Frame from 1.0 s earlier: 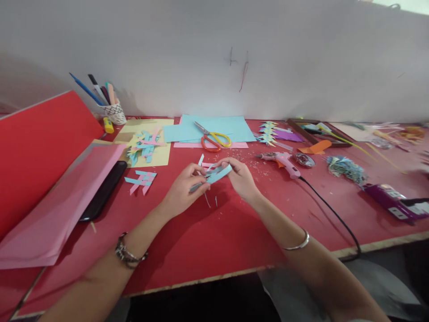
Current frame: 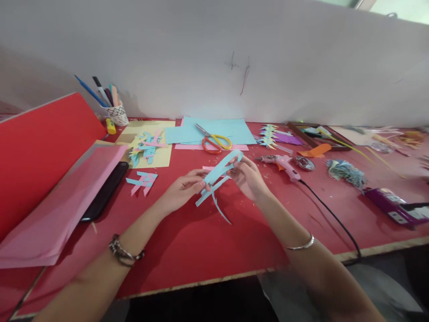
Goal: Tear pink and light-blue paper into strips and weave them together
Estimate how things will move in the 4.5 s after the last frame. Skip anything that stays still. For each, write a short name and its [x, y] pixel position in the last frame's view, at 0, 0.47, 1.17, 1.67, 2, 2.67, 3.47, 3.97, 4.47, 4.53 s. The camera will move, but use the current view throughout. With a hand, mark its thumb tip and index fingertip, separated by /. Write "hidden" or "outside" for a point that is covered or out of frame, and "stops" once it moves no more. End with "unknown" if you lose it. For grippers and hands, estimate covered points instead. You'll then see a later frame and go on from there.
light-blue paper strip: [220, 170] [226, 184] [216, 194] [210, 191] [209, 192] [209, 192] [211, 195] [211, 187] [209, 177] [209, 177]
light-blue paper strip: [220, 176] [222, 178] [216, 191] stops
light-blue paper strip: [213, 188] [222, 181] [220, 180] stops
left hand: [208, 182]/[208, 194] [213, 192]/[212, 202] [208, 197]/[205, 208] [203, 190]/[209, 187] [203, 192]/[210, 191] [204, 192]/[211, 191] [207, 197]/[211, 203] [196, 186]/[199, 193] [188, 179]/[189, 187] [188, 178]/[189, 186]
right hand: [233, 163]/[233, 164] [231, 182]/[221, 159] [209, 198]/[209, 199] [217, 188]/[220, 197] [217, 189]/[221, 196] [216, 189]/[220, 193] [213, 194]/[214, 199] [219, 188]/[221, 192] [230, 176]/[234, 184] [231, 175]/[237, 186]

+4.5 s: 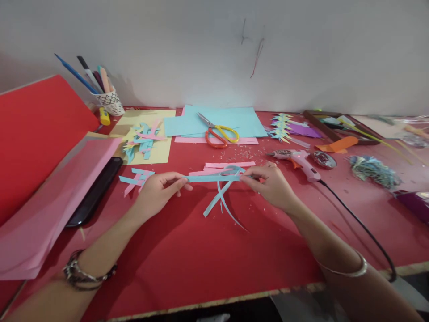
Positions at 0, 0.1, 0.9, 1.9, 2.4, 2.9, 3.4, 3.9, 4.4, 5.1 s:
light-blue paper strip: [213, 178] [213, 178] [192, 158] [190, 165] stops
light-blue paper strip: [221, 195] [221, 195] [221, 195] [228, 195] [233, 186] [222, 203] [218, 207] [219, 205] [218, 209] [218, 197]
left hand: [188, 179]/[190, 188] [188, 179]/[190, 187] [171, 167]/[172, 178] [212, 211]/[215, 176] [221, 205]/[223, 216] [219, 202]/[225, 213] [221, 213]/[221, 224] [217, 211]/[218, 220] [211, 207]/[209, 223] [206, 197]/[206, 207]
right hand: [239, 176]/[242, 186] [240, 175]/[247, 188] [241, 173]/[236, 177] [237, 182]/[222, 188] [238, 175]/[234, 178] [228, 189]/[225, 202] [231, 210]/[219, 207] [225, 199]/[230, 207] [226, 202]/[229, 206] [227, 196]/[235, 207]

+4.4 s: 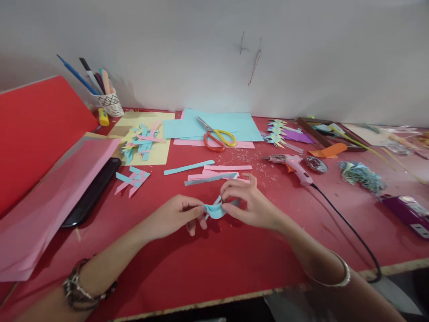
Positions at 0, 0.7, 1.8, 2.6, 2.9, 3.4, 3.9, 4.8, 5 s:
light-blue paper strip: [214, 210] [215, 199] [212, 204] [213, 202] [212, 204] [213, 191] [215, 184] [215, 178] [216, 187]
left hand: [208, 208]/[206, 224] [204, 199]/[203, 208] [206, 198]/[207, 207] [207, 202]/[210, 206] [207, 201]/[207, 209] [195, 188]/[195, 194] [186, 180]/[186, 186] [188, 182]/[189, 185] [199, 191]/[199, 195]
right hand: [223, 203]/[225, 208] [224, 198]/[232, 209] [218, 210]/[222, 221] [217, 206]/[228, 219] [216, 208]/[226, 220] [228, 199]/[230, 203] [236, 191]/[238, 189] [244, 177]/[245, 174] [229, 189]/[228, 174]

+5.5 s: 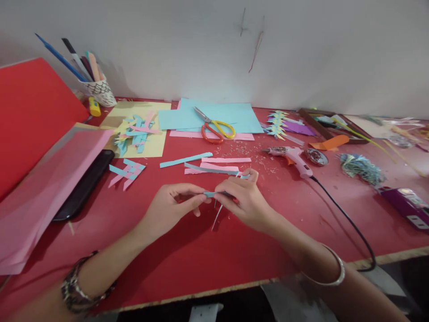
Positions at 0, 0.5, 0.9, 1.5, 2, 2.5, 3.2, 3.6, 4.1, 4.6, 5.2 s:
light-blue paper strip: [210, 194] [212, 188] [213, 176] [211, 167] [211, 169] [209, 200] [115, 187] stops
light-blue paper strip: [219, 210] [219, 210] [219, 210] [219, 210] [219, 210] [219, 210] [215, 183] [195, 183] [181, 181] [194, 186] [186, 184]
pink paper strip: [211, 169] [211, 169] [211, 169] [211, 169] [211, 169] [211, 169] [211, 169] [213, 168] [214, 167] [223, 169] [229, 165]
left hand: [206, 196]/[209, 198] [198, 188]/[200, 194] [185, 176]/[187, 181] [178, 169]/[180, 174] [172, 164]/[174, 171] [208, 205]/[198, 217] [186, 185]/[186, 163] [207, 186]/[200, 195] [187, 164]/[196, 178] [185, 173]/[187, 185] [181, 171]/[182, 164]
right hand: [216, 191]/[216, 199] [220, 186]/[221, 192] [232, 174]/[236, 183] [242, 164]/[244, 175] [244, 169]/[252, 186] [224, 193]/[229, 203] [235, 173]/[229, 177] [215, 172]/[204, 178] [224, 174]/[218, 169] [236, 166]/[233, 169] [241, 155]/[242, 166]

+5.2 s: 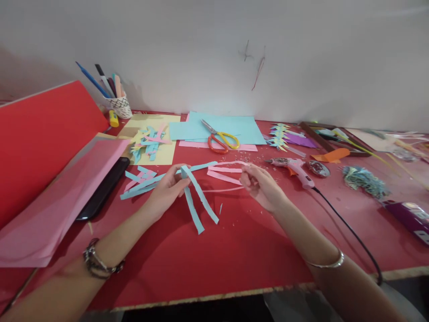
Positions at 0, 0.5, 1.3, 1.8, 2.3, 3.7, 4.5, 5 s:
light-blue paper strip: [194, 191] [189, 192] [189, 195] [191, 194] [198, 181] [189, 165] stops
pink paper strip: [235, 174] [215, 202] [210, 196] [233, 184] [220, 193] [223, 183] [232, 177] [237, 187]
left hand: [191, 179]/[191, 172] [187, 173]/[190, 167] [184, 170]/[184, 172] [182, 172]/[185, 171] [186, 175]/[192, 169] [177, 166]/[182, 159] stops
right hand: [245, 165]/[246, 175] [226, 209]/[236, 225] [226, 209]/[239, 225] [241, 197]/[242, 212] [230, 204]/[238, 222] [232, 187]/[233, 204] [242, 175]/[240, 191] [241, 174]/[240, 191]

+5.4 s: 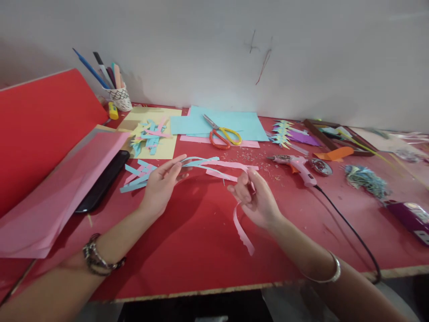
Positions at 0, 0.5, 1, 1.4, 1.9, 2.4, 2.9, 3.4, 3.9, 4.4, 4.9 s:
light-blue paper strip: [192, 161] [194, 161] [203, 167] [211, 175] [218, 180] [217, 181] [214, 172] [226, 179] [227, 175] [214, 184] [222, 164]
pink paper strip: [243, 182] [235, 182] [227, 186] [218, 203] [215, 201] [196, 187] [197, 185] [200, 184] [209, 180] [212, 176] [208, 181]
left hand: [182, 162]/[186, 155] [183, 163]/[187, 156] [201, 179]/[202, 160] [203, 186]/[209, 170] [204, 183]/[208, 179] [194, 168]/[194, 167] [195, 170]/[198, 173] [192, 172]/[197, 173] [207, 185]/[214, 187] [214, 203]/[214, 199] [205, 180]/[208, 200]
right hand: [247, 169]/[244, 187] [237, 172]/[234, 186] [225, 181]/[218, 192] [213, 195]/[210, 209] [212, 198]/[207, 210] [208, 205]/[205, 213] [216, 192]/[207, 196] [220, 189]/[206, 189] [223, 185]/[211, 191] [224, 184]/[213, 194] [221, 190]/[210, 196]

